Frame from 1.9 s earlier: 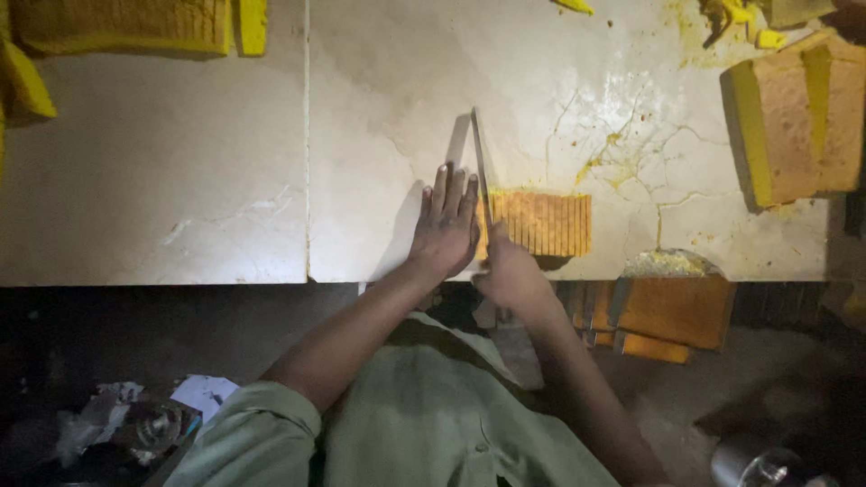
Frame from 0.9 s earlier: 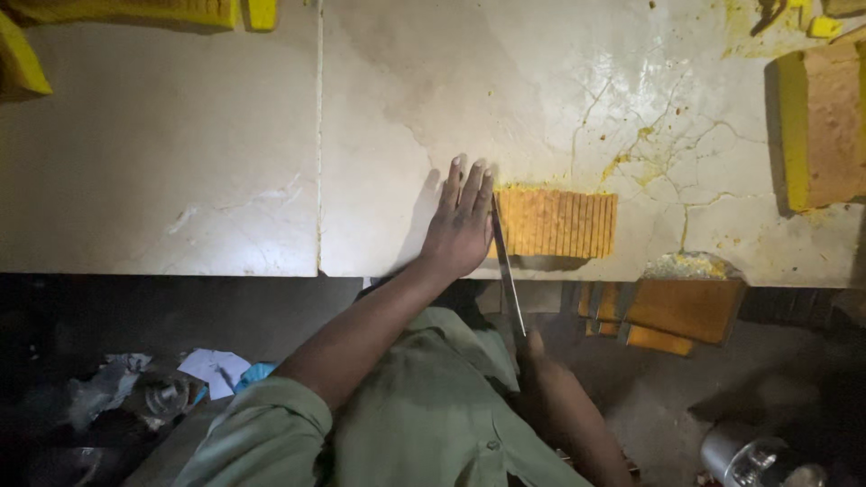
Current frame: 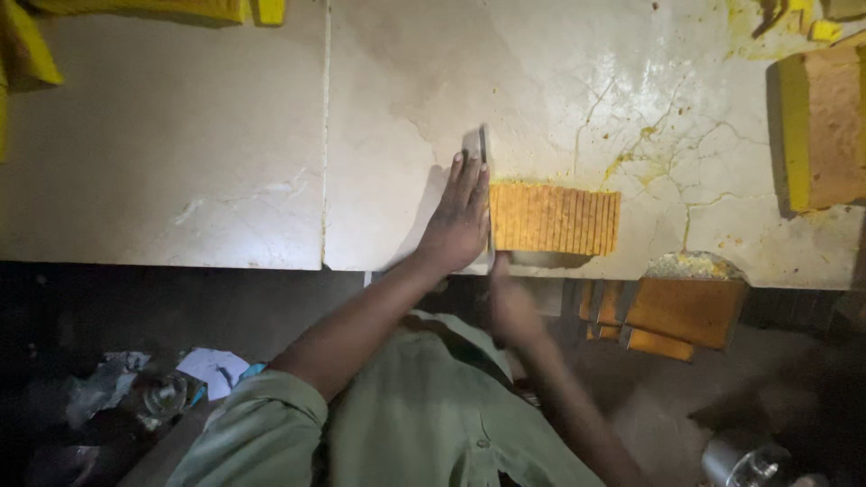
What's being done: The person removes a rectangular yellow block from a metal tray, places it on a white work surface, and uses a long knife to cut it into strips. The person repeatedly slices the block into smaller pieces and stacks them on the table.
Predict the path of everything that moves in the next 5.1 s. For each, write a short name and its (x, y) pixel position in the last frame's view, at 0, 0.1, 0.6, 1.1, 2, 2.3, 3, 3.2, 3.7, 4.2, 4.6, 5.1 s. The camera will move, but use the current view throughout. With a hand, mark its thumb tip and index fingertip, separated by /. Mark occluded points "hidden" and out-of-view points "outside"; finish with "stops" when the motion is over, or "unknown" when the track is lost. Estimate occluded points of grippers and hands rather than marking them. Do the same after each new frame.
long knife: (490, 210) (491, 177) (483, 237) (489, 265) (473, 263) (481, 178) (534, 113) (398, 60) outside (612, 89) (661, 246) (786, 316)
yellow cake loaf: (536, 216) (536, 217) (529, 217) (527, 216) (525, 217) (535, 218) (432, 181) (285, 111) (103, 11) (190, 50) stops
left hand: (485, 212)/(480, 164) (480, 210)/(476, 161) (479, 214)/(475, 165) (474, 211)/(471, 164) (464, 211)/(463, 165) (448, 202)/(440, 159) (377, 227)/(354, 185) (260, 175)/(217, 129) (126, 89)/(33, 51) (326, 207)/(292, 166) (591, 281)/(612, 239) (743, 117)/(763, 79)
right hand: (489, 289)/(509, 264) (483, 272)/(505, 229) (491, 311)/(494, 294) (469, 361)/(490, 316) (462, 345)/(478, 325) (482, 284)/(500, 254) (521, 205)/(530, 192) (404, 158)/(409, 145) (300, 100)/(309, 89) (633, 155)/(636, 152) (660, 318)/(655, 314) (749, 357)/(756, 369)

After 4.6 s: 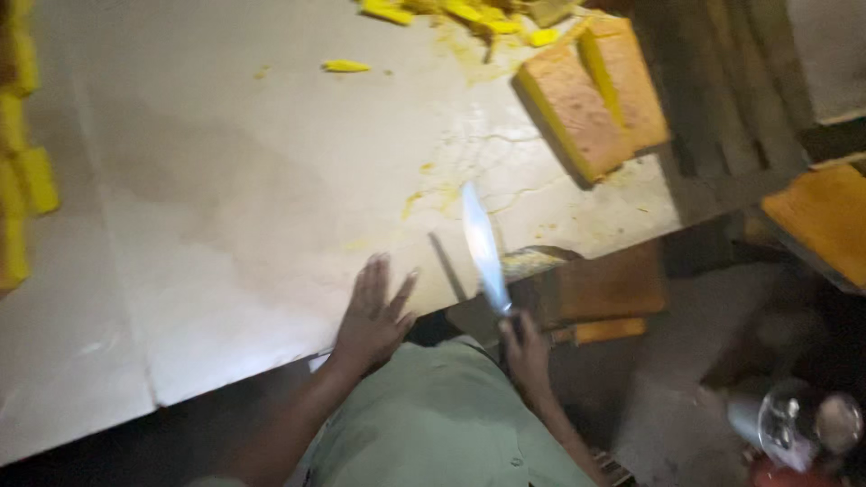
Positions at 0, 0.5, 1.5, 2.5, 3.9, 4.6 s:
long knife: (484, 254) (641, 268) (468, 196) (409, 226) (409, 246) (414, 275)
yellow cake loaf: (574, 115) (574, 115) (383, 264) (344, 291) stops
left hand: (413, 314)/(410, 271) (501, 125)/(501, 92) (364, 275)/(321, 243) (419, 271)/(401, 233) (408, 268)/(391, 234) (404, 267)/(384, 232)
right hand: (506, 320)/(509, 316) (621, 320)/(637, 328) (496, 271)/(483, 260) (440, 302)/(446, 276) (434, 331)/(441, 297) (442, 360)/(450, 323)

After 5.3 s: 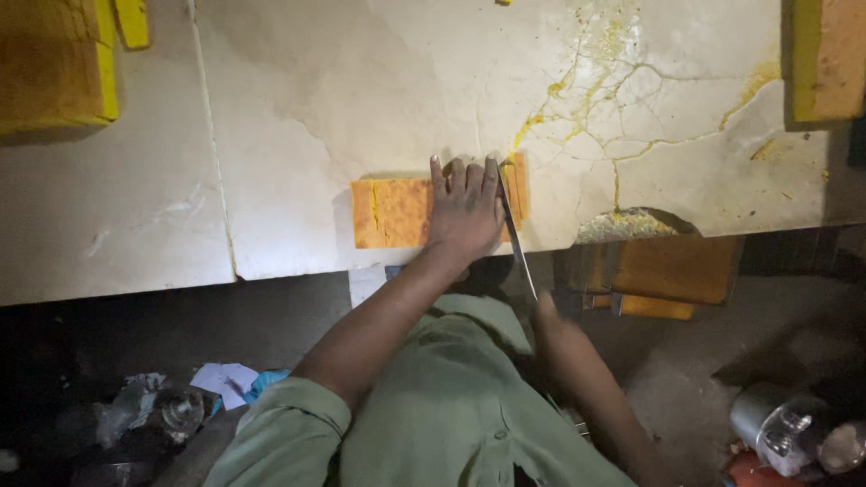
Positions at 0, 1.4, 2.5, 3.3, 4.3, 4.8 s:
long knife: (517, 241) (497, 223) (487, 229) (490, 251) (452, 144) (462, 182)
left hand: (498, 204)/(487, 158) (484, 206)/(471, 159) (473, 200)/(459, 154) (468, 204)/(453, 156) (453, 195)/(438, 150) (453, 203)/(437, 158)
right hand: (519, 317)/(530, 285) (504, 328)/(517, 283) (491, 317)/(507, 283) (498, 328)/(505, 298) (465, 253)/(476, 216) (474, 284)/(486, 248)

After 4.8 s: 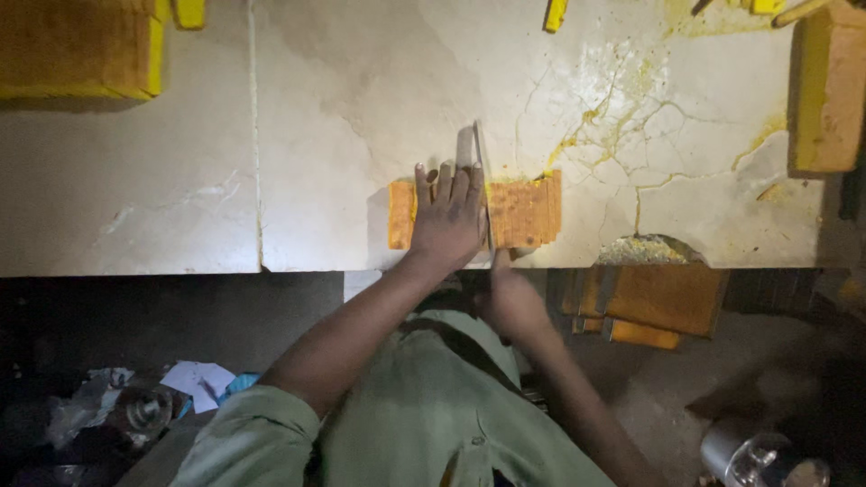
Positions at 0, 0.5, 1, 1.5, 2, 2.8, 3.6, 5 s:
long knife: (486, 196) (493, 258) (484, 231) (467, 153) (471, 190) (460, 174) (451, 159) (440, 157)
left hand: (483, 214)/(472, 170) (479, 214)/(468, 169) (475, 211)/(463, 168) (466, 209)/(456, 163) (465, 210)/(455, 167) (452, 204)/(442, 160) (447, 208)/(439, 161) (434, 209)/(426, 162)
right hand: (489, 297)/(503, 262) (500, 337)/(508, 306) (484, 327)/(504, 283) (468, 265)/(484, 224) (470, 291)/(493, 251) (457, 265)/(473, 232) (450, 263)/(465, 233) (446, 270)/(461, 232)

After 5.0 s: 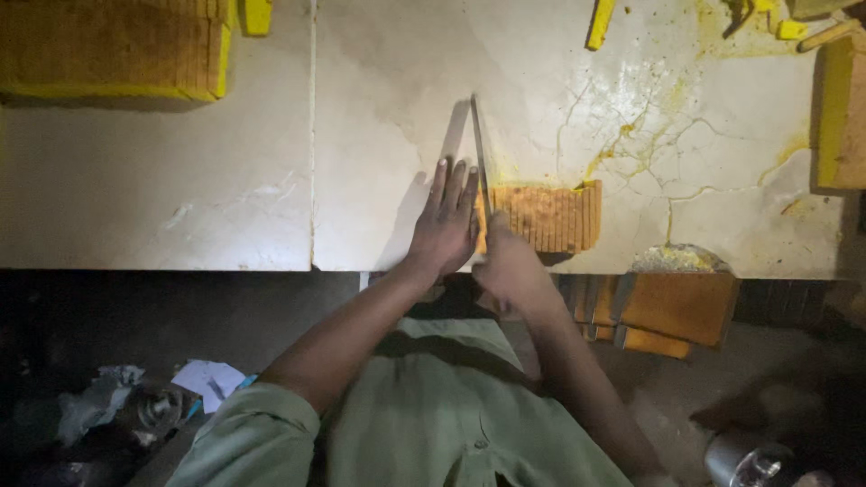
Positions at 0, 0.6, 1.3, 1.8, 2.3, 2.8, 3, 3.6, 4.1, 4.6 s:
long knife: (482, 165) (479, 194) (474, 210) (485, 275) (461, 158) (467, 202) (462, 165) (457, 196) (577, 206) (549, 144)
yellow cake loaf: (517, 218) (521, 219) (520, 219) (519, 219) (520, 217) (522, 218) (521, 216) (519, 218) (515, 215) (473, 215)
left hand: (476, 214)/(471, 169) (472, 214)/(466, 170) (469, 215)/(462, 170) (464, 214)/(458, 168) (457, 212)/(454, 166) (458, 215)/(455, 170) (451, 214)/(451, 167) (450, 215)/(443, 169) (398, 153)/(366, 111) (406, 268)/(386, 219)
right hand: (484, 275)/(499, 238) (482, 294)/(497, 257) (474, 298)/(490, 267) (480, 345)/(488, 324) (460, 268)/(474, 232) (464, 296)/(482, 265) (456, 262)/(482, 213) (453, 292)/(470, 265) (548, 301)/(561, 289) (550, 223)/(557, 214)

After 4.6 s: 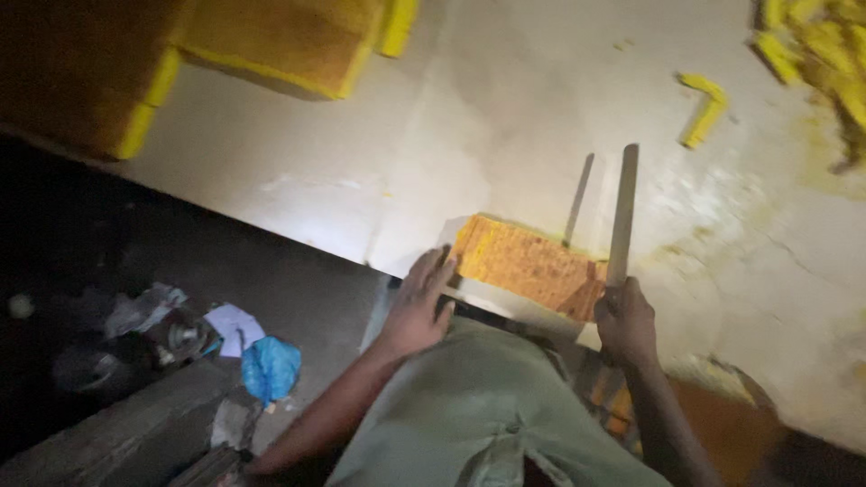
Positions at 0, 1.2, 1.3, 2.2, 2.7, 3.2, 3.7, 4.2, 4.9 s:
long knife: (622, 223) (611, 152) (759, 147) (790, 369) (804, 466) (834, 391) (731, 378) (636, 335) (630, 299)
yellow cake loaf: (528, 266) (262, 103) stops
yellow cake loaf: outside outside outside outside outside (822, 261) (584, 238) (568, 254) (541, 279)
left hand: (450, 295)/(449, 246) (248, 108)/(173, 80) (244, 107)/(168, 90) (733, 225)/(757, 191) outside (829, 303)/outside (587, 322)/(590, 287) (617, 318)/(668, 258) (622, 314)/(638, 271)
right hand: (599, 298)/(610, 292) (649, 205)/(655, 193) (742, 201)/(750, 206) (720, 465)/(723, 464) outside (812, 457)/(806, 455) (696, 446)/(712, 435) (611, 405)/(629, 389) (611, 381)/(623, 361)

